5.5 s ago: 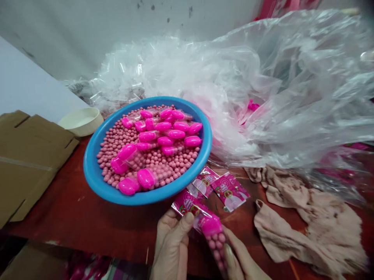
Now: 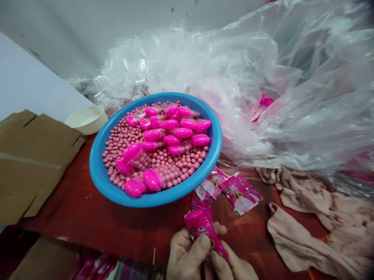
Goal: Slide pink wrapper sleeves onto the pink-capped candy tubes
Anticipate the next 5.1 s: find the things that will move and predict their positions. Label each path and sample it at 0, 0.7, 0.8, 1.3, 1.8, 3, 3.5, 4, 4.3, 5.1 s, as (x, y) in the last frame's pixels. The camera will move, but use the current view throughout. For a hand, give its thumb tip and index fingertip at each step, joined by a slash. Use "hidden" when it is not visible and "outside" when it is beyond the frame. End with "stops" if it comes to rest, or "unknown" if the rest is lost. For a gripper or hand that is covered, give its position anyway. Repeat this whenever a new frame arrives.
pink wrapper sleeve: (200, 208) (200, 208) (200, 208) (205, 226) (204, 233) outside outside (70, 250) (69, 248) (96, 264)
pink-capped candy tube: (160, 177) (160, 177) (160, 177) (160, 177) (160, 177) (160, 177) (160, 177) (160, 177) (154, 162) outside
left hand: (208, 233)/(211, 226) (161, 248)/(161, 239) (191, 231)/(186, 218) (190, 224)/(198, 212) (203, 233)/(203, 221) outside/(191, 251) (127, 278)/(131, 257) (90, 232)/(71, 241) (87, 234)/(67, 243) (112, 238)/(106, 241)

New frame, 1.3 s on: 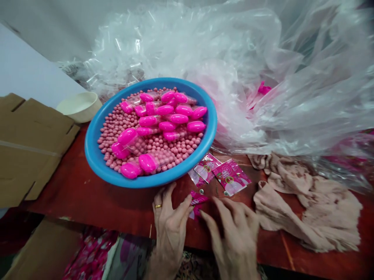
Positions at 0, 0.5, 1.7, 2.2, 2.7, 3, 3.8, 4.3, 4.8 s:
pink wrapper sleeve: (197, 204) (196, 207) (182, 248) (117, 250) (81, 216) (80, 214) (105, 224) (128, 229) (147, 228)
pink-capped candy tube: (155, 162) (155, 162) (155, 162) (155, 162) (155, 162) (149, 146) (138, 265) (165, 244) (175, 241)
left hand: (183, 204)/(192, 193) (194, 209)/(195, 199) (185, 259)/(183, 223) (125, 243)/(128, 228) (90, 209)/(71, 216) (87, 211)/(68, 218) (110, 213)/(104, 215) (135, 230)/(137, 216) (155, 238)/(155, 208)
right hand: (209, 212)/(214, 198) (206, 210)/(206, 218) unknown

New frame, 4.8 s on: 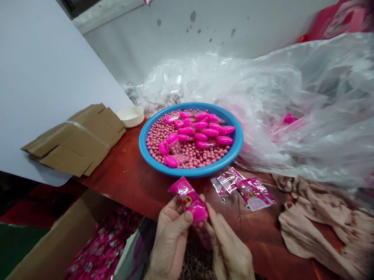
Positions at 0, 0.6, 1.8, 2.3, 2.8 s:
pink wrapper sleeve: (188, 199) (194, 202) (192, 198) (197, 200) (193, 201)
pink-capped candy tube: (202, 225) (209, 225) (207, 216) (209, 220) (204, 218)
left hand: (193, 208)/(190, 192) (203, 214)/(203, 204) (197, 214)/(205, 202) (204, 212)/(207, 204) (200, 212)/(205, 206)
right hand: (212, 233)/(213, 210) (213, 225)/(221, 197) unknown

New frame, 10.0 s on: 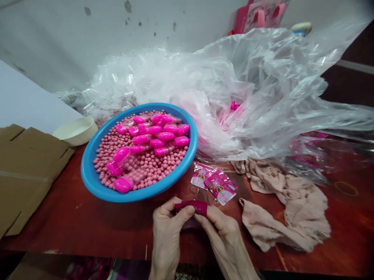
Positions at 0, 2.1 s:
pink wrapper sleeve: (191, 209) (143, 227)
left hand: (194, 205)/(190, 207) (140, 221)/(141, 219)
right hand: (198, 213)/(189, 215) (177, 222)/(174, 234)

